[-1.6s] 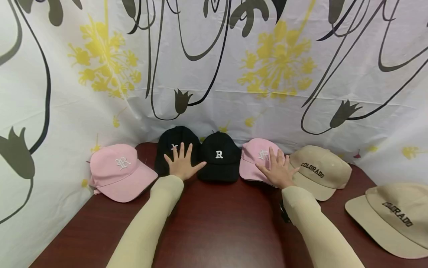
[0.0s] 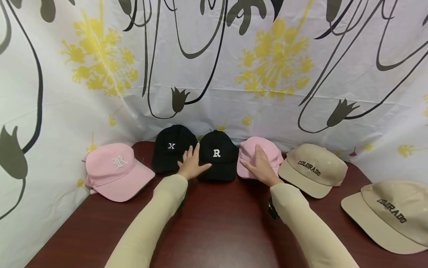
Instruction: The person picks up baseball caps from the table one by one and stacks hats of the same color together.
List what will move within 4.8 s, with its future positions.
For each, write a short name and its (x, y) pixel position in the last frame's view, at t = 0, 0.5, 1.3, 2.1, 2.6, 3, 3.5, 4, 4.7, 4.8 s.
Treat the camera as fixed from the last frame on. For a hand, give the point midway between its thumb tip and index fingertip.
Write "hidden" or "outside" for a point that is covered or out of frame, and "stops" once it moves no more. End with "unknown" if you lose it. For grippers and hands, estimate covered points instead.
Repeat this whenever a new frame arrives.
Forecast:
right hand: (253, 153) (240, 152) (229, 153) (230, 155) (230, 156) (229, 157) (226, 156) (228, 153) (233, 153) (234, 153)

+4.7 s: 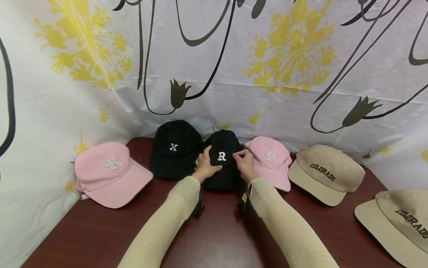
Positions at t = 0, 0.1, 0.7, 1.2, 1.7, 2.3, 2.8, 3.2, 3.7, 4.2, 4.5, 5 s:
black cap with letter R: (222, 159) (223, 159) (224, 157) (225, 157) (227, 158) (229, 161) (234, 167) (239, 175) (244, 191) (249, 214) (246, 225) (244, 233)
left hand: (220, 155) (221, 155) (220, 153) (217, 155) (217, 155) (217, 158) (218, 162) (222, 169) (227, 184) (229, 204) (226, 215) (225, 223)
right hand: (238, 155) (240, 154) (244, 152) (246, 153) (247, 153) (251, 158) (259, 162) (265, 169) (270, 184) (274, 205) (272, 214) (269, 223)

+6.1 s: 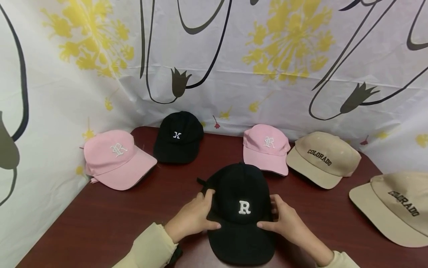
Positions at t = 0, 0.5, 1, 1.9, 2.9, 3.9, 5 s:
left hand: (222, 209) (219, 206) (214, 195) (204, 177) (193, 165) (182, 154) (171, 148)
right hand: (266, 211) (269, 209) (276, 200) (267, 170) (229, 152) (212, 144) (199, 148)

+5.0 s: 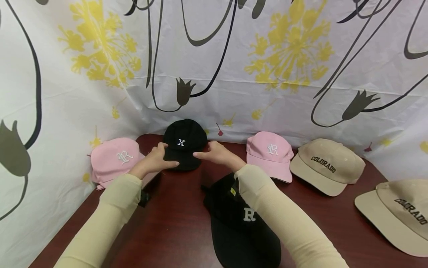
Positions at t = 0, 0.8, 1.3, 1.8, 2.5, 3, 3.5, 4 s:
right hand: (204, 154) (198, 148) (195, 148) (195, 149) (196, 155) stops

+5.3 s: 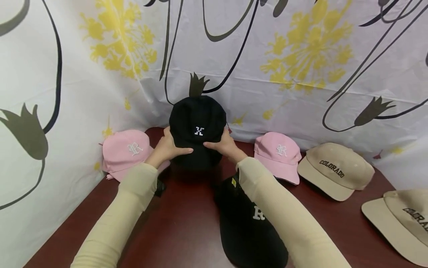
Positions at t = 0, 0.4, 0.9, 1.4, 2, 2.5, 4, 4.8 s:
black cap with letter X: (198, 132) (205, 128) (217, 129) (224, 132) (236, 139) (248, 146) (266, 183) (263, 203)
left hand: (184, 137) (191, 135) (202, 135) (207, 137) (218, 142) (229, 148) (246, 178) (244, 194)
right hand: (218, 134) (227, 128) (237, 130) (245, 134) (256, 143) (269, 150) (292, 187) (291, 205)

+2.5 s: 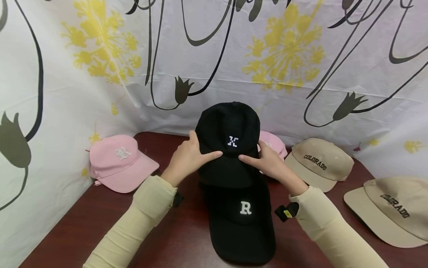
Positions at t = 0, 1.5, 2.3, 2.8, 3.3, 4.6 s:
black cap with letter X: (229, 144) (248, 177) (246, 196) (246, 207) (243, 212) (242, 213)
left hand: (212, 147) (229, 174) (228, 189) (228, 199) (226, 206) (216, 193)
right hand: (251, 147) (272, 180) (273, 197) (271, 203) (267, 207) (279, 198)

